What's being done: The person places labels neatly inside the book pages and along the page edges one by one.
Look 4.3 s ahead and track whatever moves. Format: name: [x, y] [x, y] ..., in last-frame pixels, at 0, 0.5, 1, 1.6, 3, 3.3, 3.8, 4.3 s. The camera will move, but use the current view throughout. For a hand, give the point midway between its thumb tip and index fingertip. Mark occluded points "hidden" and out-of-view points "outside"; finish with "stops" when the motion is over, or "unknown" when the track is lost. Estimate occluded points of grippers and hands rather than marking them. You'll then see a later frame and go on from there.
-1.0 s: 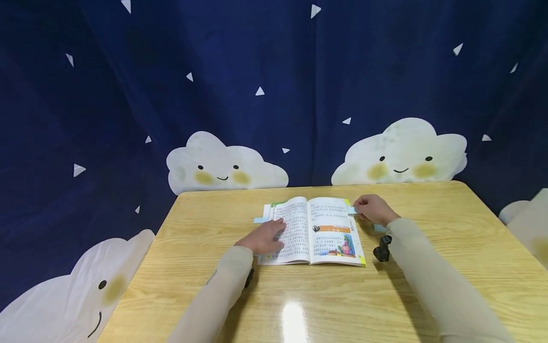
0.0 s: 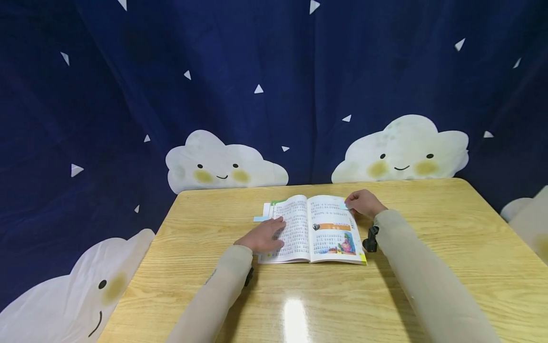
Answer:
right hand: [348, 204] [347, 206] [348, 208] [345, 214] [347, 223] [349, 213] [366, 209] [397, 219]

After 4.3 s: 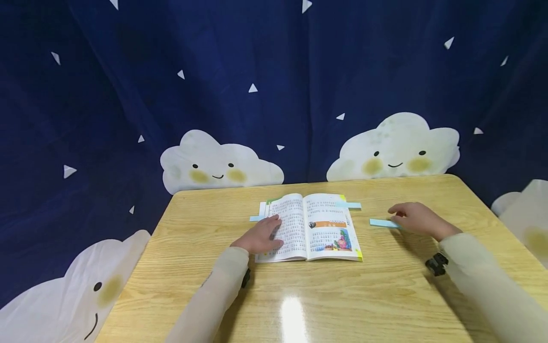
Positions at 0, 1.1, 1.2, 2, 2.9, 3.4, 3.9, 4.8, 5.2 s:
right hand: [391, 215] [390, 221] [390, 222] [391, 223] [392, 223] [391, 222] [388, 225] [380, 222] [381, 220]

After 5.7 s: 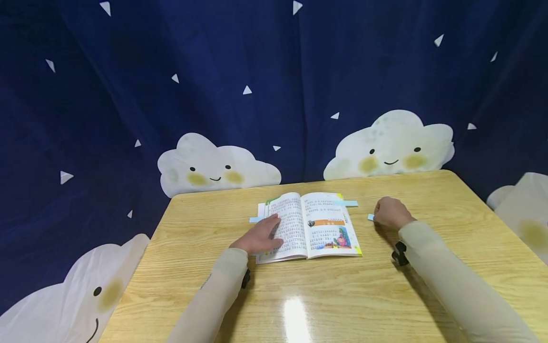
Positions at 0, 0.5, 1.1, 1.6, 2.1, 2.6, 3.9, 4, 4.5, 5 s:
light blue sticky label: hidden hidden hidden hidden hidden hidden [373, 218] [373, 218] [373, 217] [359, 215]
light blue sticky label pad: [372, 217] [371, 218] [380, 222] [382, 222] [383, 224] [382, 224] [383, 223] [383, 224] [391, 223] [391, 223]
right hand: [383, 218] [383, 218] [383, 217] [385, 217] [386, 217] [386, 217] [387, 216] [387, 216] [385, 215] [363, 212]

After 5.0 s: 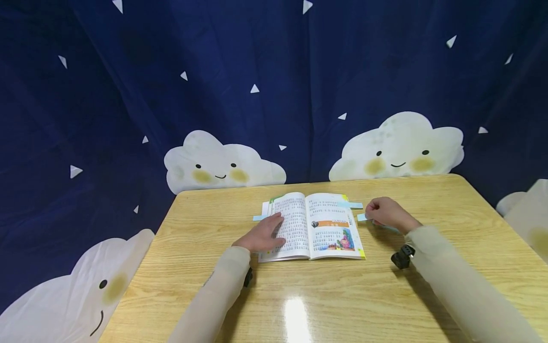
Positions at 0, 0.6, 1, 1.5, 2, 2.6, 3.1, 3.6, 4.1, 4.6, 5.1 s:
light blue sticky label: [364, 217] [350, 219] [349, 222] [348, 222] [347, 224] [352, 223] [351, 225] [350, 223] [352, 224] stops
right hand: [368, 215] [355, 218] [353, 222] [352, 222] [354, 223] [355, 220] [348, 226] [350, 224] [349, 226] [370, 213] [391, 216]

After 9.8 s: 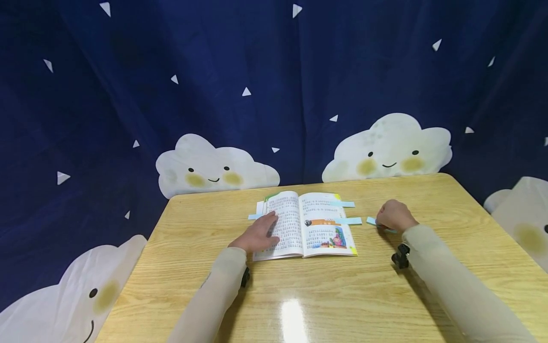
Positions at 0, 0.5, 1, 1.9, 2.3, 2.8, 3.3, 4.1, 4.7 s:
light blue sticky label: hidden hidden hidden [373, 220] [372, 217] [349, 228] [344, 238] stops
right hand: [386, 221] [386, 221] [387, 221] [386, 221] [377, 219] [354, 226] [349, 237] stops

